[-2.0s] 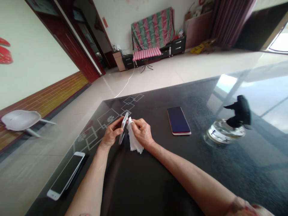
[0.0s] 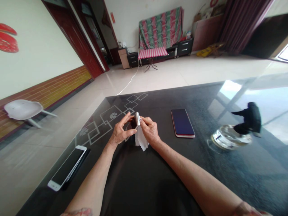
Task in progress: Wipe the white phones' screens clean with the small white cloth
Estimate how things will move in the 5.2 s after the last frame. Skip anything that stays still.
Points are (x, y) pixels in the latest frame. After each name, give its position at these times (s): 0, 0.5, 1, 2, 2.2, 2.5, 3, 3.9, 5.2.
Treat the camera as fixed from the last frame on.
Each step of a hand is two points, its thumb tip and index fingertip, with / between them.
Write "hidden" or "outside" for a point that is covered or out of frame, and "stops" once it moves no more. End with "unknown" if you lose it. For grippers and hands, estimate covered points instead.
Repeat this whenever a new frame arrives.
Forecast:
white smartphone: (137, 121) (122, 123) (128, 125) (133, 137) (136, 140) (136, 140) (135, 144) (142, 136) (181, 120)
small white cloth: (141, 137) (140, 135) (139, 133) (167, 168) (175, 188) stops
left hand: (135, 131)/(129, 112) (121, 123)/(119, 110) (126, 126)/(126, 112) (142, 141)/(134, 126) (144, 142)/(137, 127) (143, 141)/(136, 127) (125, 143)/(130, 138) (136, 140)/(135, 135) (174, 126)/(173, 122)
right hand: (140, 119)/(136, 118) (139, 120)/(136, 119) (137, 119)/(134, 116) (164, 148)/(158, 143) (170, 161)/(167, 154) (156, 153)/(149, 147) (138, 153)/(138, 144) (153, 148)/(150, 133) (195, 128)/(190, 119)

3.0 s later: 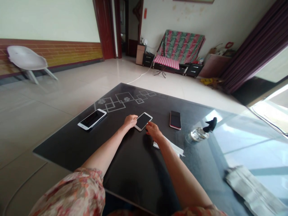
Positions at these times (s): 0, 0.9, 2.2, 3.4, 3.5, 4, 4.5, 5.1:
white smartphone: (143, 121) (151, 117) (177, 118) stops
white smartphone: (92, 119) (92, 119) (92, 119) (92, 119) (93, 118) (97, 117) (97, 118) (136, 125)
left hand: (136, 119)/(139, 118) (147, 118)/(146, 115) (170, 120)/(171, 118) (111, 124)/(112, 119) (102, 122)/(100, 114) (94, 125)/(86, 117) (94, 125)/(88, 116) (134, 132)/(130, 122)
right hand: (146, 126)/(145, 122) (156, 126)/(156, 118) (183, 125)/(182, 120) (150, 135)/(146, 130) (143, 132)/(138, 127) (109, 120)/(108, 112) (108, 118)/(106, 111) (149, 125)/(146, 119)

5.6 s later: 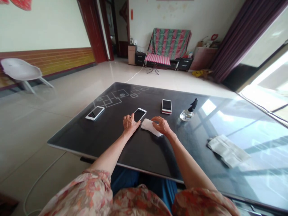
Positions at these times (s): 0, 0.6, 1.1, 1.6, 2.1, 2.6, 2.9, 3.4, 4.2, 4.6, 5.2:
white smartphone: (138, 115) (139, 116) (144, 115) stops
small white cloth: (151, 127) (147, 123) (150, 110) (147, 109) (146, 110) (146, 109) (147, 109) (146, 108) stops
left hand: (139, 121)/(134, 114) (141, 122)/(136, 114) (146, 122)/(141, 111) (147, 122)/(141, 109) (148, 122)/(141, 110) (147, 123)/(143, 111) (147, 122)/(143, 110) (147, 121)/(141, 106) stops
right hand: (154, 123)/(151, 121) (152, 124)/(150, 123) (153, 112)/(150, 110) (148, 112)/(147, 110) (149, 111)/(146, 109) (149, 111)/(146, 109) (150, 111)/(147, 109) (149, 110)/(145, 108) stops

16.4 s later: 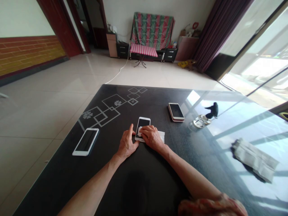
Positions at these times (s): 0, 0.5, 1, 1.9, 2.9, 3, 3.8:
small white cloth: (142, 132) (143, 120) (146, 124) (147, 129) (144, 128) (143, 123) (142, 131)
right hand: (141, 133)/(139, 132) (144, 121)/(141, 121) (147, 125)/(144, 125) (148, 131)/(145, 130) (145, 130)/(141, 129) (144, 124)/(141, 123) (143, 132)/(139, 131)

